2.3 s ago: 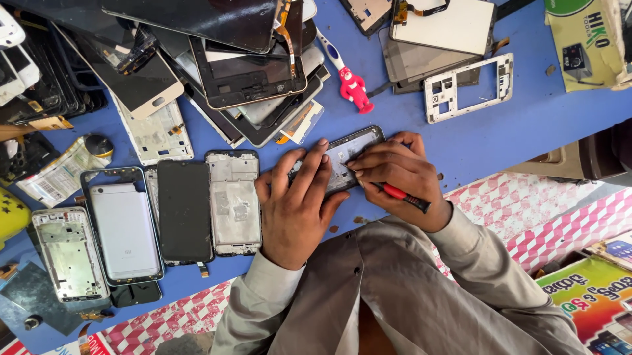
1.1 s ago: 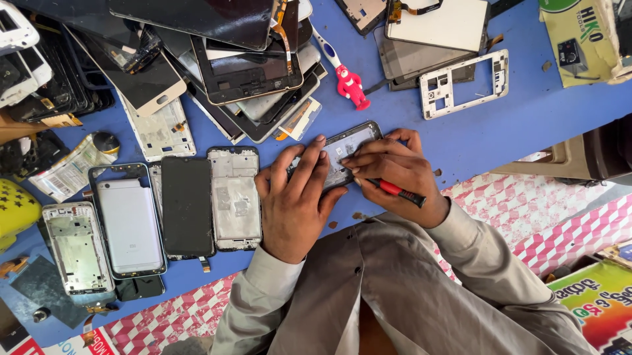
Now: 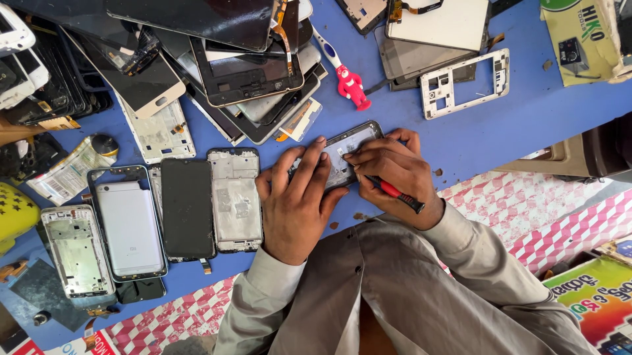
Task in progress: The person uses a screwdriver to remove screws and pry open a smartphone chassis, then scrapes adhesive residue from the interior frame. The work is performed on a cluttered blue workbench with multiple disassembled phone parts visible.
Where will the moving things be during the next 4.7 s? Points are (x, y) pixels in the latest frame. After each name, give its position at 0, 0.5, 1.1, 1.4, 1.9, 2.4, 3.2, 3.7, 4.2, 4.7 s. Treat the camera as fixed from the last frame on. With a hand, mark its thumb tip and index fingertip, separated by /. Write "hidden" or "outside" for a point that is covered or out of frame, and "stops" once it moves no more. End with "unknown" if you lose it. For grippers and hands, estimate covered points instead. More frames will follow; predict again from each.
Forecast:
red and black screwdriver: (389, 189) (392, 188) (394, 190) (398, 185) (396, 191) (396, 189) (395, 188) (399, 192) (400, 197) (442, 212)
left hand: (346, 192)/(324, 159) (346, 193)/(324, 159) (346, 192)/(324, 158) (345, 193)/(325, 159) (346, 193)/(325, 159) (347, 192)/(325, 159) (345, 194)/(325, 158) (346, 197)/(327, 163) (348, 203)/(328, 173) (349, 206)/(328, 177)
right hand: (357, 172)/(362, 170) (360, 174)/(363, 173) (361, 176)/(363, 172) (365, 171)/(367, 167) (362, 177)/(364, 173) (363, 174)/(366, 171) (359, 177)/(361, 173) (362, 184)/(365, 179) (369, 187)/(369, 185) (414, 213)/(412, 165)

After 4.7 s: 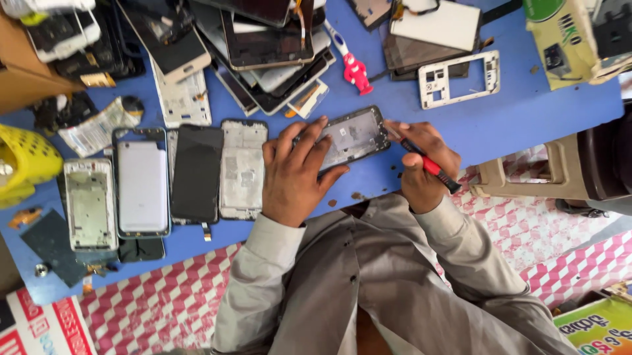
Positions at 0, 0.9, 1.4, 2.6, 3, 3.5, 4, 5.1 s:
red and black screwdriver: (431, 167) (388, 152) (388, 151) (396, 142) (401, 141) (407, 142) (385, 154) (385, 157)
left hand: (346, 173)/(328, 143) (343, 166)/(326, 129) (344, 162)/(328, 135) (339, 145)/(331, 144) (269, 172)/(267, 176) (187, 176)/(169, 169) (343, 160)/(327, 129) (345, 167)/(327, 126)
right hand: (404, 164)/(405, 127) (359, 148)/(360, 135) (358, 147)/(362, 140) (365, 135)/(368, 132) (373, 130)/(372, 128) (372, 133)/(375, 126) (355, 148)/(357, 137) (354, 144)/(359, 139)

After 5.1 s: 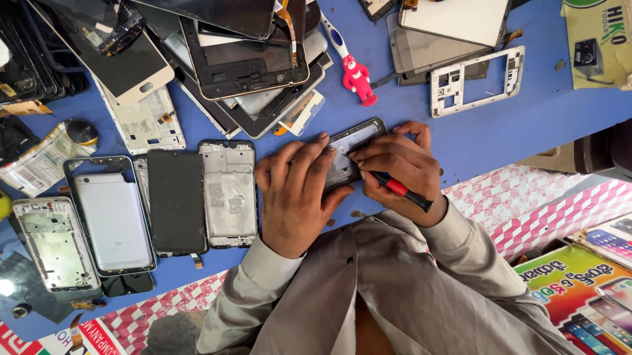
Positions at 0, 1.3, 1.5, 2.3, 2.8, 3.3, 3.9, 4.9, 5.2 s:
red and black screwdriver: (396, 187) (397, 183) (396, 184) (393, 185) (435, 168) (435, 140) (404, 127) (384, 134) (385, 128)
right hand: (359, 166)/(367, 167) (358, 167)/(365, 164) (358, 163)/(364, 162) (355, 165)/(362, 161) (387, 166)/(402, 150) (398, 149)/(446, 105) (372, 132)/(443, 101) (361, 132)/(400, 117) (361, 131)/(398, 108)

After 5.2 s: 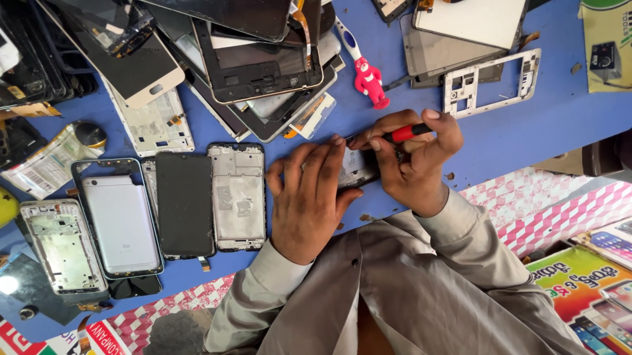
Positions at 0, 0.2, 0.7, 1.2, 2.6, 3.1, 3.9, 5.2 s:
red and black screwdriver: (402, 134) (402, 134) (399, 132) (404, 128) (398, 126) (396, 123) (414, 118) (396, 136)
right hand: (375, 136)/(418, 115) (374, 135)/(419, 115) (372, 136)/(415, 112) (376, 133)/(428, 97) (373, 131)/(418, 102) (370, 131)/(412, 97) (384, 130)/(444, 88) (375, 143)/(413, 117)

